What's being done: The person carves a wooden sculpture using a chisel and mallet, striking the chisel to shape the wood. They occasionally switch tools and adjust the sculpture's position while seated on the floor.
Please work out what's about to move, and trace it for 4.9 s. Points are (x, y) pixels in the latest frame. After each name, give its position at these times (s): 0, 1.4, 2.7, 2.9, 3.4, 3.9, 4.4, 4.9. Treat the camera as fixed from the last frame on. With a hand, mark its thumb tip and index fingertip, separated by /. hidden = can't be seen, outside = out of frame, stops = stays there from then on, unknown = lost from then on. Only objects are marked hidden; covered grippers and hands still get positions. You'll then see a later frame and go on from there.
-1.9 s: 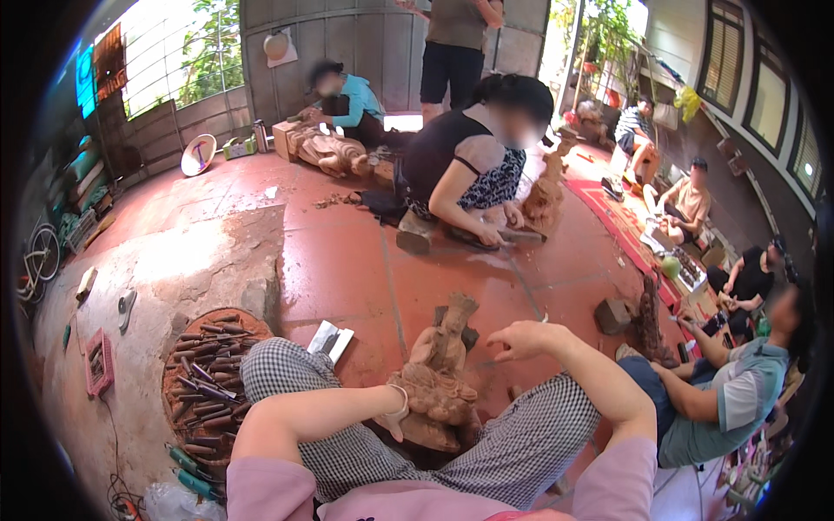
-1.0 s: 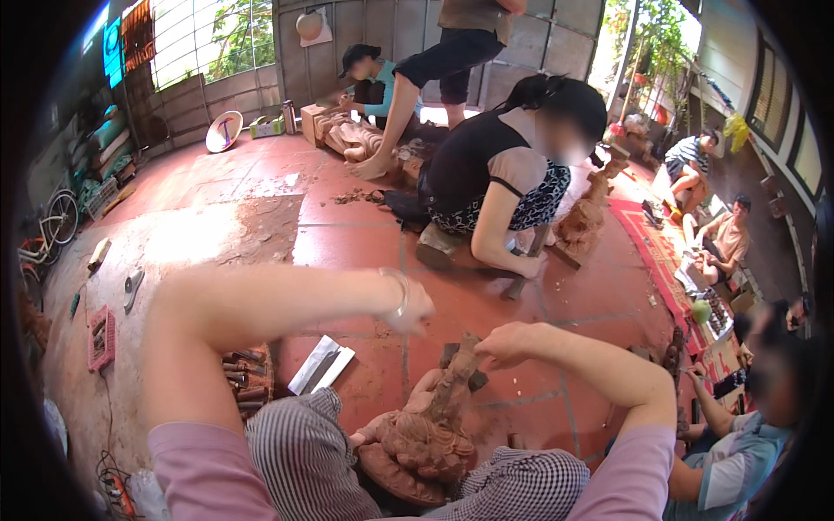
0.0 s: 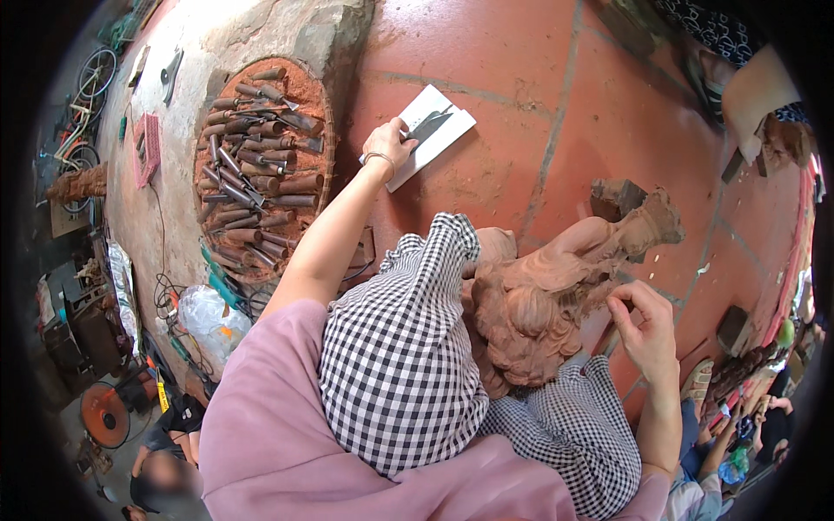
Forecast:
flat metal carving blade: (422, 129) (622, 305) (618, 290) (585, 338) (613, 310) (589, 360) (597, 356) hidden
carved wooden statue: (550, 289) (550, 289) (526, 316) (525, 310) (530, 312) (524, 309) (537, 294) (537, 270)
left hand: (415, 140)/(404, 135) (568, 223)/(573, 201) (510, 237)/(514, 254) (510, 238)/(513, 254) (511, 239)/(512, 255) (505, 238)/(509, 252) (505, 244)/(511, 239) (502, 206)/(498, 197)
right hand: (612, 303)/(615, 299) (584, 311)/(575, 308) (545, 321)/(552, 307) (546, 327)/(551, 314) (547, 327)/(552, 311) (551, 338)/(548, 328) (559, 335)/(556, 333) (555, 320)/(542, 310)

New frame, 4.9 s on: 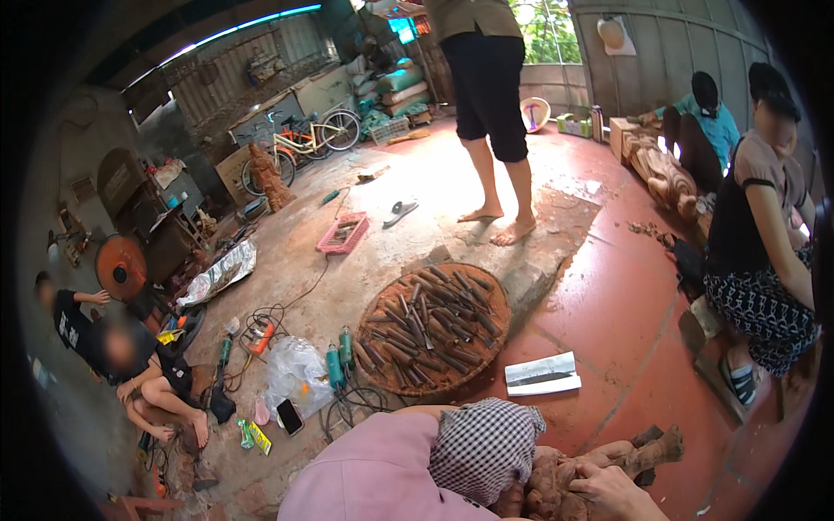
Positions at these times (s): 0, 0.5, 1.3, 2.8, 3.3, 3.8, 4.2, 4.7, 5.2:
flat metal carving blade: hidden hidden hidden (649, 464) (623, 454) (627, 435) (620, 433) (610, 449) (621, 443)
left hand: (565, 443)/(564, 439) (554, 403)/(551, 400) (578, 505)/(592, 478) (585, 408)/(588, 402) (519, 445)/(522, 437) (572, 444)/(570, 441) (596, 444)/(597, 442) (578, 473)/(575, 469) (589, 462)/(584, 462)
right hand: (580, 495)/(575, 485) (586, 483)/(576, 472) (579, 455)/(574, 445) (616, 472)/(610, 475) (580, 476)/(582, 476) (588, 453)/(591, 452) (605, 440)/(602, 439) (605, 448)/(604, 449) (615, 443)/(617, 445)

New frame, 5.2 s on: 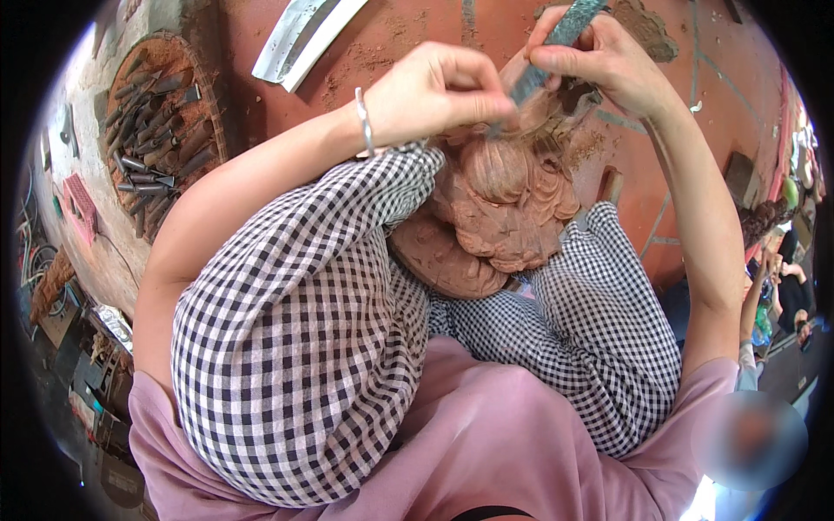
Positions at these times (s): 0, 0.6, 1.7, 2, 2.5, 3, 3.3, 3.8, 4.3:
flat metal carving blade: (547, 55) (549, 73) (531, 54) (521, 48) (501, 59) (454, 74) (466, 65) (466, 50) (514, 59)
left hand: (509, 119)/(498, 119) (507, 134)/(499, 130) (506, 128)/(490, 130) (505, 122)/(490, 125) (488, 124)/(478, 129) (480, 167)/(480, 147) (482, 143)/(474, 133) (474, 97)/(473, 100) (501, 109)/(485, 114)
right hand: (536, 61)/(537, 58) (538, 67)/(538, 68) (516, 53)/(518, 53) (512, 50)/(511, 48) (482, 50)/(491, 53) (468, 115)/(484, 106) (447, 81)/(471, 81) (446, 50)/(452, 44) (511, 46)/(509, 43)

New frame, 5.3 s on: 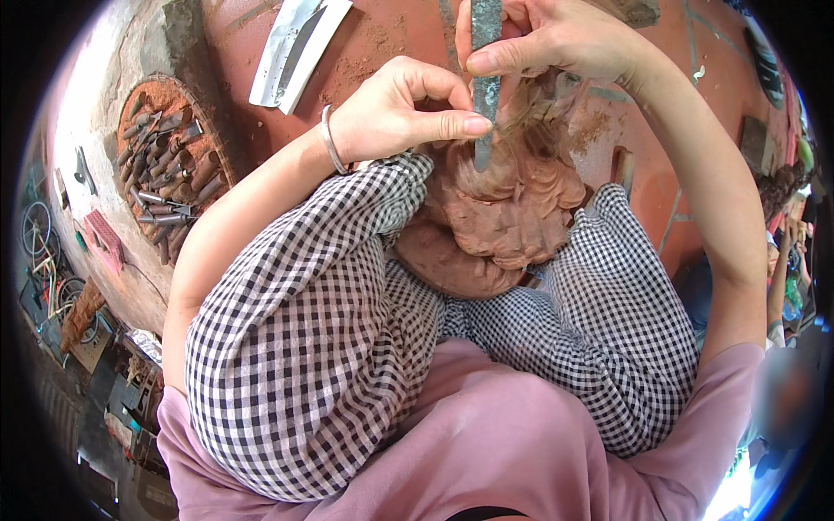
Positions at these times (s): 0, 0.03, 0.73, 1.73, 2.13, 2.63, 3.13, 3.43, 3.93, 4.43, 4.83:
flat metal carving blade: (485, 72) (485, 71) (477, 61) (486, 37) (621, 186) (616, 171) (583, 232) (566, 219) (565, 228) (581, 154) (538, 93)
carved wooden statue: (503, 180) (503, 180) (503, 180) (503, 180) (507, 176) (499, 167) (476, 166) (460, 161) (467, 162) (478, 173) (484, 176)
left hand: (485, 124)/(476, 129) (484, 121)/(474, 127) (477, 104)/(474, 108) (452, 75)/(460, 82) (467, 169)/(458, 109) (453, 193)/(454, 86) (415, 194)/(445, 73) (405, 176)/(435, 74) (415, 174)/(440, 85) (419, 175)/(440, 85) (416, 172)/(434, 89)
right hand: (475, 58)/(475, 60) (474, 62)/(474, 65) (466, 43)/(471, 47) (487, 9)/(481, 11) (557, 179)/(559, 164) (535, 182)/(532, 166) (515, 201)/(523, 194) (496, 186)/(511, 185) (491, 184)/(506, 184) (507, 162)/(517, 153) (490, 164)/(504, 139)

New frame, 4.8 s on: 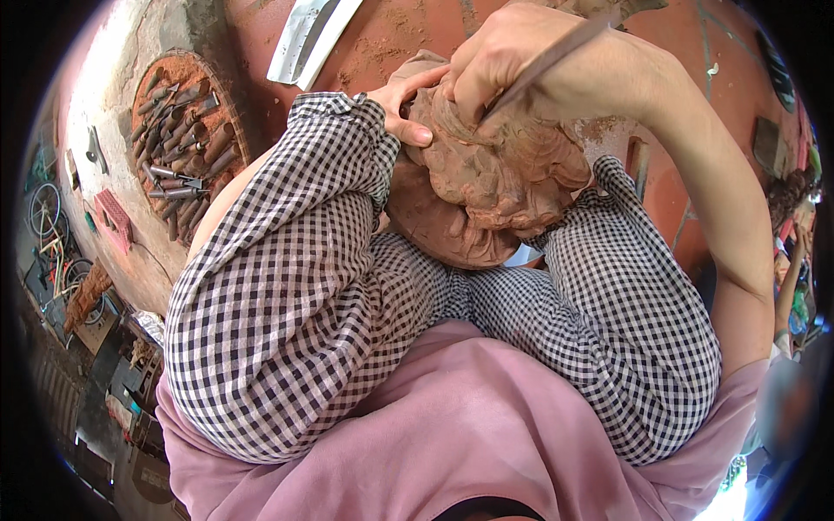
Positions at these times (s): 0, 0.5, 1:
flat metal carving blade: (547, 61) (568, 101) (579, 84)
right hand: (500, 129)/(514, 104) (499, 138)/(498, 113) (506, 120)/(498, 114)

